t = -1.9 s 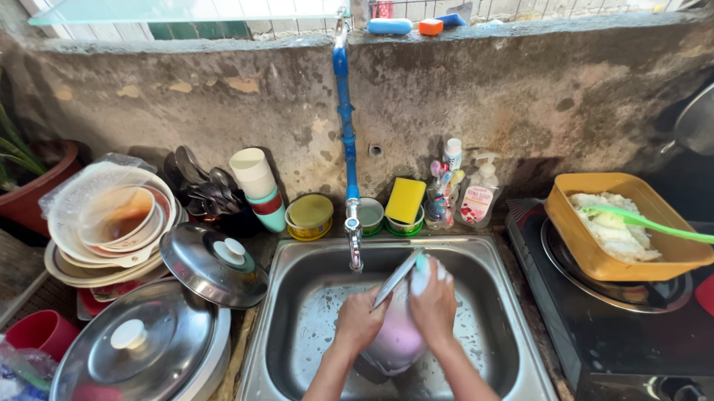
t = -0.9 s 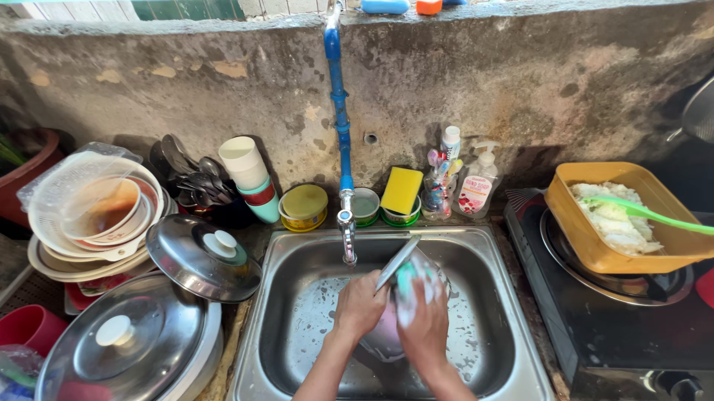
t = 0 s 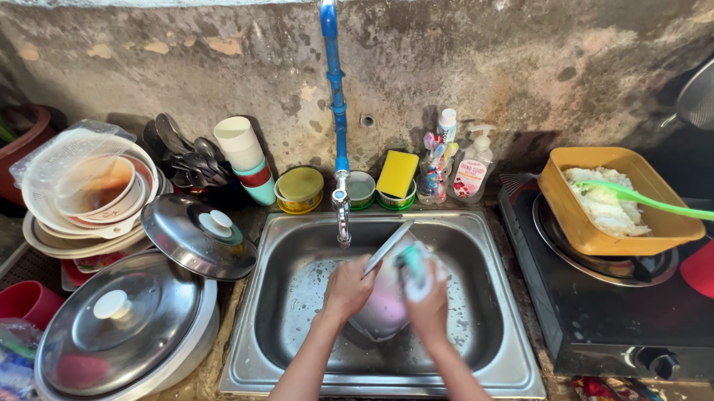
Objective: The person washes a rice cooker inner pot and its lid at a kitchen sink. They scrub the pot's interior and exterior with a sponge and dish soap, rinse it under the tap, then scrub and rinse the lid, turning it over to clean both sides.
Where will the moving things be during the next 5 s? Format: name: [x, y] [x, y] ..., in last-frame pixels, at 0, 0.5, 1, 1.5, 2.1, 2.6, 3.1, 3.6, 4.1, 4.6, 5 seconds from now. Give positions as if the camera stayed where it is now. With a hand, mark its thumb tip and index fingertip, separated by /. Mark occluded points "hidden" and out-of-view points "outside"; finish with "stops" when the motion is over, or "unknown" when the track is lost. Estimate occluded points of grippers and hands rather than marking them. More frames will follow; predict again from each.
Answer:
metal rice cooker inner pot: [390, 287] [385, 276] [390, 290] [390, 288] [392, 282] [389, 281] [382, 286] [390, 280] [393, 282] [400, 299] [400, 293]
soapy green sponge: [413, 263] [428, 248] [416, 241] [415, 236] [445, 228] [399, 216] [379, 243] [409, 214] [417, 225] [403, 241] [410, 237]
left hand: [380, 261]/[371, 270] [354, 277]/[353, 280] [375, 265]/[370, 279] [370, 253]/[374, 266] [381, 272]/[376, 270] [372, 268]/[365, 275] [366, 272]/[363, 277] [366, 277]/[360, 283] [370, 289]/[361, 290] [389, 275]/[382, 280] [393, 267]/[390, 268]
right hand: [410, 265]/[427, 250] [418, 247]/[430, 243] [404, 244]/[418, 236] [405, 237]/[413, 232] [434, 224]/[437, 215] [389, 217]/[387, 219] [372, 246]/[371, 237] [400, 209]/[395, 217] [407, 226]/[408, 224] [398, 242]/[400, 236] [406, 232]/[409, 228]

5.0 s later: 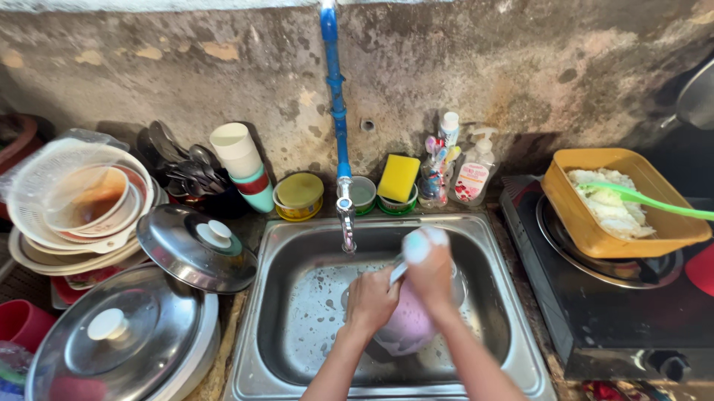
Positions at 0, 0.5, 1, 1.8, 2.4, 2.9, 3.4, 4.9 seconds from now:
soapy green sponge: [415, 245] [435, 229] [436, 246] [420, 259] [416, 278] [432, 272] [442, 278] [420, 259]
left hand: [399, 277]/[394, 278] [385, 290]/[389, 287] [397, 281]/[397, 279] [405, 263]/[397, 277] [395, 276]/[392, 283] [395, 272]/[389, 287] [392, 273]/[389, 282] [391, 275]/[387, 292]
right hand: [411, 240]/[413, 236] [439, 225]/[461, 223] [427, 245]/[435, 234] [417, 258]/[435, 241] [404, 277]/[425, 257] [433, 270]/[439, 260] [436, 280]/[438, 270] [416, 249]/[424, 233]

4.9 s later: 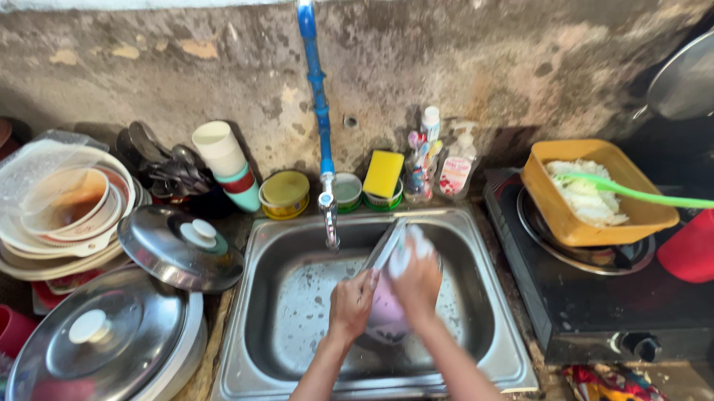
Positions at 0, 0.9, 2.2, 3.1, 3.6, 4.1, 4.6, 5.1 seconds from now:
metal rice cooker inner pot: [394, 285] [372, 299] [362, 303] stops
soapy green sponge: [403, 253] [414, 247] [388, 258] [340, 289] [341, 277] [341, 286] [354, 269] [363, 258]
left hand: [375, 269]/[372, 286] [324, 289]/[337, 313] [307, 285]/[316, 299] [308, 281]/[310, 294] stops
right hand: [399, 242]/[407, 227] [398, 255]/[407, 244] [376, 260]/[395, 243] [332, 296]/[333, 275] [336, 278]/[335, 256] [330, 279]/[336, 256] [340, 267]/[345, 250] [352, 254]/[358, 239]

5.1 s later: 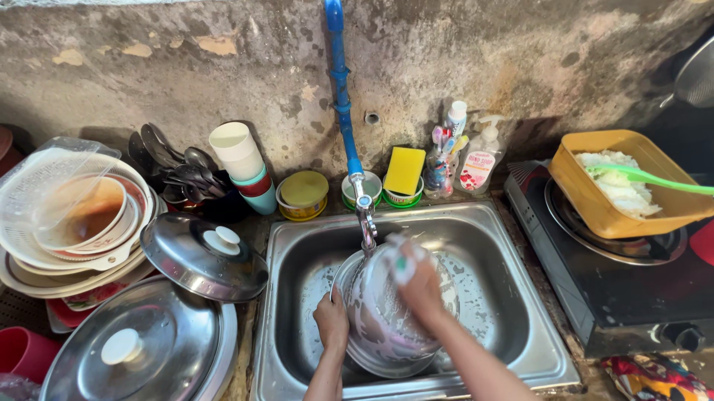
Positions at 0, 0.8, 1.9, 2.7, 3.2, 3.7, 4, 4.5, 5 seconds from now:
soapy green sponge: [402, 264] [396, 325] [399, 275] [389, 310] [384, 258] [369, 274] [375, 264] [367, 287] [364, 285]
left hand: [334, 287]/[338, 298] [329, 288]/[334, 299] [342, 283]/[346, 292] [367, 289]/[342, 273] [360, 290]/[340, 273] [360, 288]/[339, 272] [359, 288]/[339, 271] [368, 255]/[344, 211] [417, 224]/[401, 214]
right hand: [391, 260]/[395, 245] [388, 317]/[392, 300] [387, 267]/[388, 255] [378, 313]/[386, 304] [371, 266]/[381, 264] [358, 266]/[366, 262] [359, 264]/[365, 255] [359, 292]/[361, 264] [354, 294]/[363, 263]

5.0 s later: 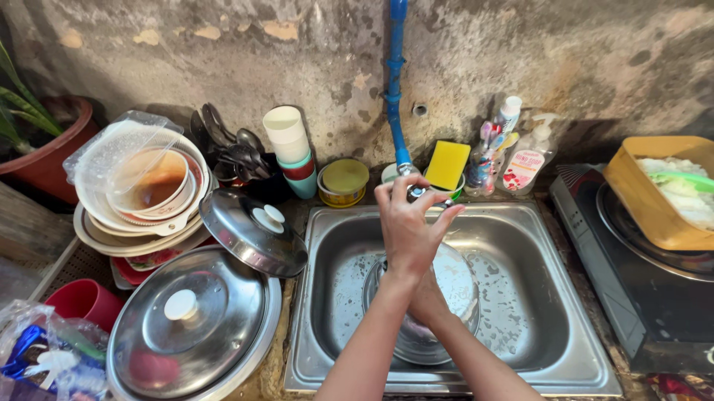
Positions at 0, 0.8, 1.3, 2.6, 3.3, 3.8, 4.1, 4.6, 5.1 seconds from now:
metal rice cooker inner pot: [426, 301] [417, 298] [419, 296] [441, 297] [466, 292] [458, 289] [461, 294] [425, 301] [416, 299]
soapy green sponge: [396, 271] [392, 269] [394, 265] [465, 292] [486, 308] [480, 302] [480, 305] [465, 316] [466, 300]
left hand: [460, 210]/[444, 199] [401, 292]/[367, 269] [404, 294]/[368, 272] [427, 239]/[398, 215] [451, 290]/[422, 261] [448, 286]/[408, 266] [447, 288]/[409, 268] [422, 277]/[399, 251] [437, 283]/[408, 251]
right hand: [387, 277]/[397, 248] [394, 265]/[391, 252] [398, 261]/[393, 250] [462, 303]/[464, 287] [483, 316]/[488, 299] [485, 310]/[486, 296] [485, 301]/[492, 291] [454, 314]/[459, 311] [456, 295]/[463, 295]

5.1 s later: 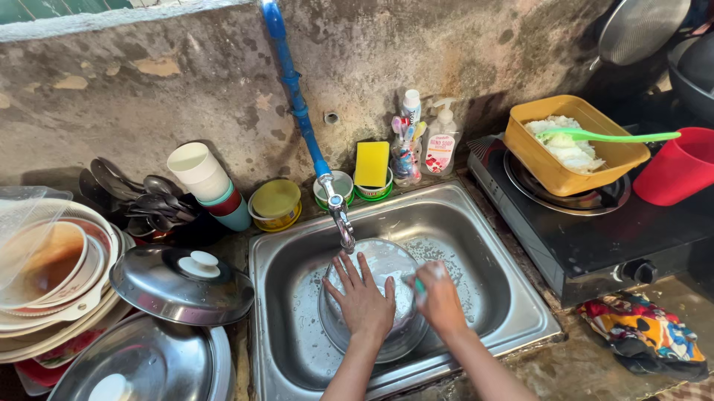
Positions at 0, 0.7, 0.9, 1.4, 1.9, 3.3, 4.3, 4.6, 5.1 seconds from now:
metal rice cooker inner pot: [374, 299] [372, 290] [373, 290] [374, 286] [376, 282] [380, 296] [383, 296] stops
soapy green sponge: [419, 286] [433, 283] [436, 282] [429, 287] [417, 269] hidden [399, 276] [389, 290] [402, 270]
left hand: [390, 278]/[357, 253] [391, 278]/[384, 252] [393, 278]/[387, 251] [393, 275]/[389, 249] [365, 270]/[316, 275] [358, 287]/[323, 280] [353, 290]/[331, 282] stops
right hand: [410, 283]/[416, 282] [418, 272]/[422, 269] [418, 272]/[423, 269] [421, 283]/[419, 277] [410, 269]/[407, 264] [353, 251]/[348, 246] [394, 285]/[384, 281] [393, 291]/[381, 285] [399, 275]/[391, 269]

